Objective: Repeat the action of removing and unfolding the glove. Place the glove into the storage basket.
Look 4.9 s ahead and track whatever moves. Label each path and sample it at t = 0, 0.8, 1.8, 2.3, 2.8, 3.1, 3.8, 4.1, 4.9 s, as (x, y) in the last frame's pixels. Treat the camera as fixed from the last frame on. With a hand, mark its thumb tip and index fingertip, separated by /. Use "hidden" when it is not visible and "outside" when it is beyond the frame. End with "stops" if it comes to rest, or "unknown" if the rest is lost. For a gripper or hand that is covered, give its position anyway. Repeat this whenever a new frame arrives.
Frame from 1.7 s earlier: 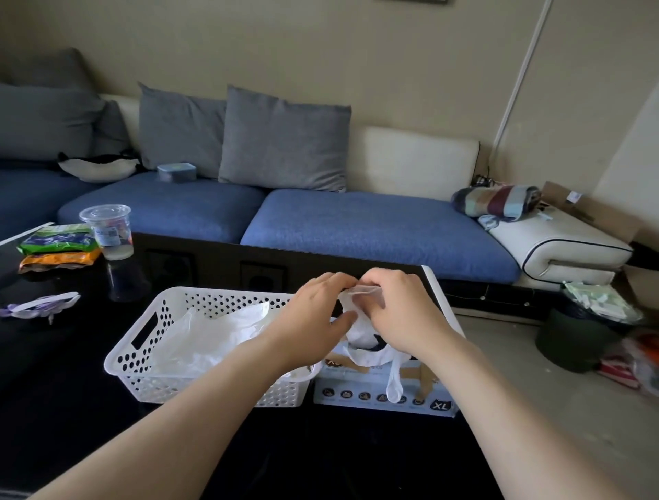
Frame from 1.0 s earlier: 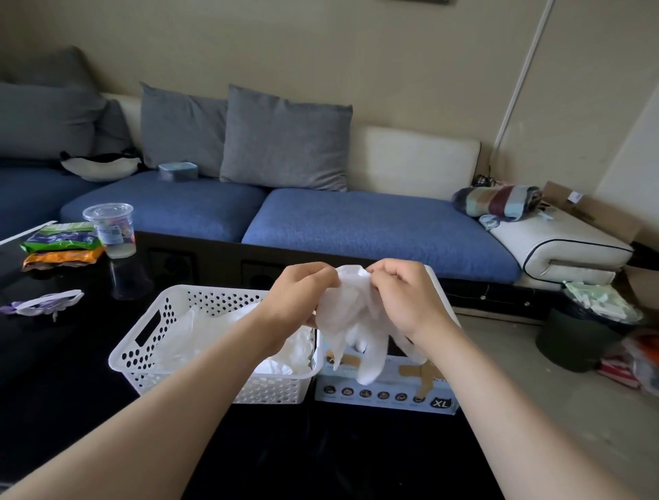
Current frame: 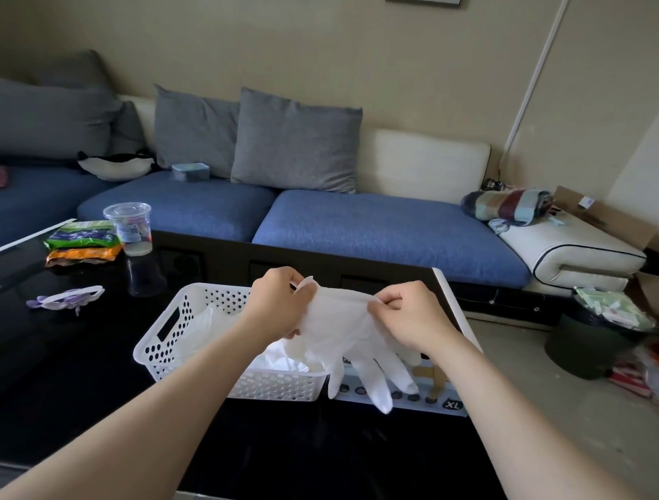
white disposable glove: (348, 332) (251, 325) (261, 333) (262, 334) (260, 336) (260, 337) (238, 326) (238, 326) hidden
left hand: (312, 277)/(307, 289) (215, 287)/(203, 296) (268, 347)/(273, 316) (270, 350)/(271, 319) (258, 347)/(255, 313) (263, 345)/(251, 316) (333, 335)/(325, 312) (361, 384)/(359, 317) (366, 386)/(363, 321)
right hand: (372, 298)/(365, 306) (286, 292)/(295, 297) (274, 341)/(285, 339) (296, 339)/(288, 339) (284, 352)/(289, 341) (291, 358)/(290, 333) (373, 325)/(381, 327) (372, 346)/(384, 351) (402, 328)/(396, 329)

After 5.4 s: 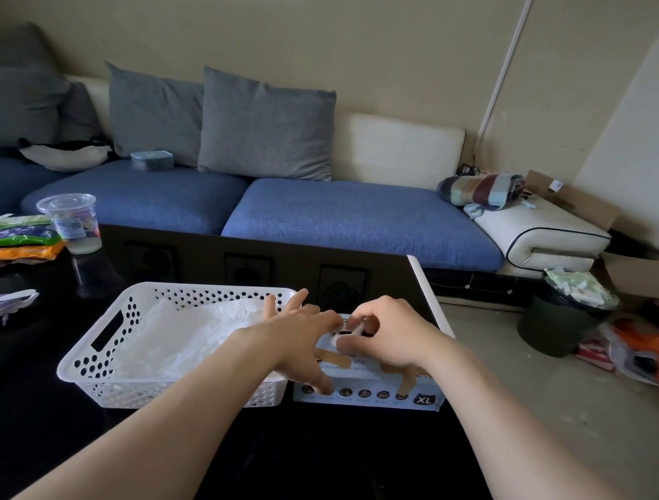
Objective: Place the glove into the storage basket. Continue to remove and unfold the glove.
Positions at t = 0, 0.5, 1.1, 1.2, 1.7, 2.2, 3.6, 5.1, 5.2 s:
white disposable glove: (350, 332) (348, 338) (348, 337) (350, 335) (369, 317) (385, 291) (306, 305) (280, 330) (279, 333)
left hand: (333, 386)/(345, 320) (347, 382)/(343, 320) (348, 383)/(343, 319) (349, 381)/(342, 323) (348, 368)/(356, 328) (348, 366)/(353, 332) (288, 237)/(302, 267) (236, 252)/(240, 282) (227, 256)/(231, 282)
right hand: (334, 337)/(344, 337) (357, 323)/(359, 327) (347, 333)/(349, 330) (355, 320)/(352, 327) (390, 277)/(380, 288) (429, 245)/(411, 260) (305, 271)/(317, 247) (299, 304)/(296, 318) (296, 307)/(295, 318)

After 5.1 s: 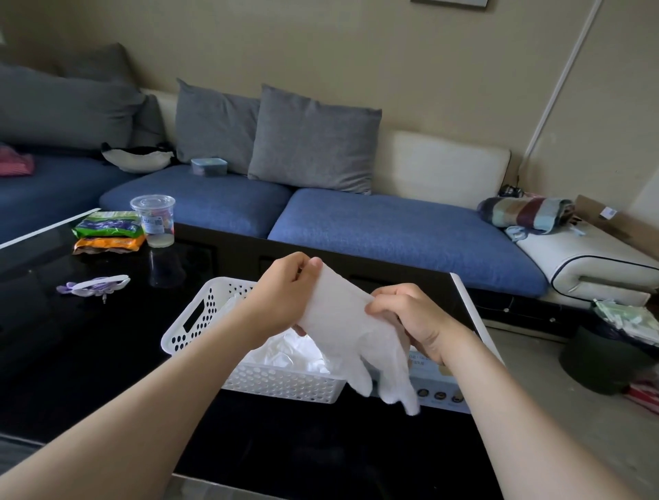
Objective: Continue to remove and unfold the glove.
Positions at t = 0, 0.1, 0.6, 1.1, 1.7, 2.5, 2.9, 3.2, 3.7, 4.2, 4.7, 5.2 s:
white disposable glove: (350, 330) (347, 332) (289, 330) (267, 334) (276, 340) (325, 349) (325, 349) (325, 349) hidden hidden hidden hidden
white disposable glove: hidden hidden (423, 336) (423, 336) (423, 336) (413, 337) (409, 338) (416, 338) (415, 339) (418, 326) (441, 291) (385, 294)
left hand: (316, 257)/(316, 284) (306, 260)/(307, 283) (245, 276)/(230, 292) (234, 290)/(217, 280) (268, 348)/(264, 317) (317, 327)/(318, 329) (325, 314)/(317, 315) (397, 337)/(394, 328) (403, 374)/(394, 350) (388, 377)/(404, 326) (407, 355)/(411, 322) (377, 270)/(382, 282)
right hand: (365, 308)/(364, 320) (362, 311)/(362, 320) (312, 297)/(321, 295) (287, 306)/(292, 289) (292, 372)/(300, 346) (394, 318)/(384, 321) (420, 329)/(413, 325) (434, 317)/(424, 334) (412, 318)/(415, 328) (436, 287)/(435, 307) (475, 252)/(460, 274) (420, 259)/(386, 279)

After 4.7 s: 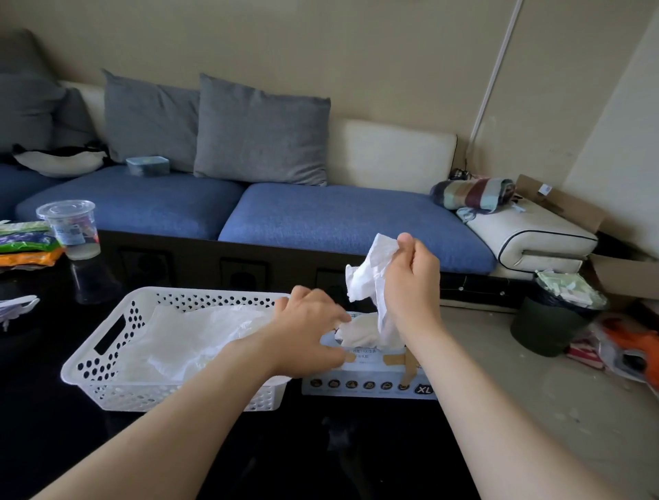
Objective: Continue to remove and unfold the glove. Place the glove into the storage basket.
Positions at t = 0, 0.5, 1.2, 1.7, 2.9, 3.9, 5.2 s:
white disposable glove: (375, 280) (317, 289) (293, 304) (286, 318) (235, 334) (213, 346) (256, 350)
left hand: (348, 350)/(353, 314) (306, 265)/(314, 276) (253, 301)/(271, 297) (277, 258)/(277, 277) (201, 275)/(190, 294) (201, 313)/(210, 298) (254, 321)/(255, 321)
right hand: (407, 236)/(393, 260) (353, 249)/(322, 272) (307, 259)/(296, 259) (300, 273)/(294, 267) (267, 281)/(266, 289) (219, 298)/(223, 284) (287, 285)/(288, 288)

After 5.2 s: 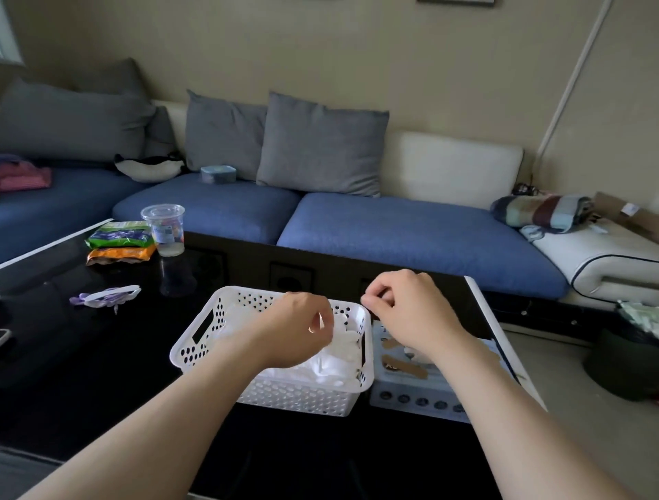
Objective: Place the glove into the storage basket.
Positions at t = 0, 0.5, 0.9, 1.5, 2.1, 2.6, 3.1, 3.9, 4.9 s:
white disposable glove: hidden (424, 347) (427, 335) (443, 293) (387, 309) (368, 333) (330, 342) (300, 338) (292, 342)
left hand: (331, 327)/(331, 327) (401, 377)/(399, 343) (399, 392)/(411, 351) (399, 371)/(402, 323) (370, 273)/(364, 294) (352, 268)/(346, 290) (316, 283)/(311, 294) (279, 289)/(267, 292) (271, 345)/(272, 325)
right hand: (364, 295)/(364, 299) (423, 343)/(425, 338) (442, 306)/(442, 324) (481, 247)/(464, 257) (432, 253)/(405, 283) (393, 316)/(387, 317) (348, 347)/(343, 322) (345, 302)/(335, 309) (327, 374)/(311, 334)

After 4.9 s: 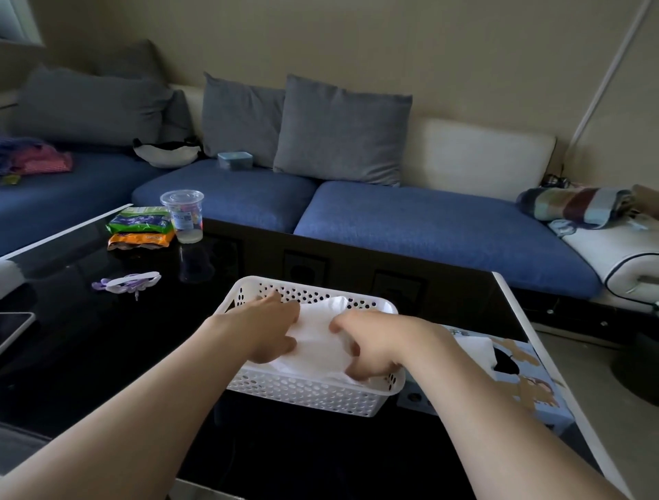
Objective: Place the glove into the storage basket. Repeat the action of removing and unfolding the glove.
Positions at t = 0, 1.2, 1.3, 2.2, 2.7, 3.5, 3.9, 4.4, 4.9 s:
white disposable glove: (317, 338) (292, 328) (292, 328) hidden hidden hidden hidden hidden hidden
white disposable glove: (477, 353) (476, 370) (476, 366) (507, 350) (531, 319) (455, 340) (459, 353) (385, 344) (325, 340)
left hand: (295, 339)/(295, 318) (408, 348)/(407, 329) (424, 358)/(420, 333) (451, 389)/(466, 357) (476, 376)/(459, 347) (431, 259)/(410, 290) (408, 256)/(403, 282) (338, 276)/(326, 292) (282, 276)/(264, 286)
right hand: (354, 372)/(335, 329) (475, 356)/(445, 330) (473, 353)/(452, 330) (510, 301)/(506, 324) (571, 258)/(538, 264) (430, 295)/(419, 295) (450, 328)/(435, 325) (395, 308)/(399, 330) (354, 308)/(362, 322)

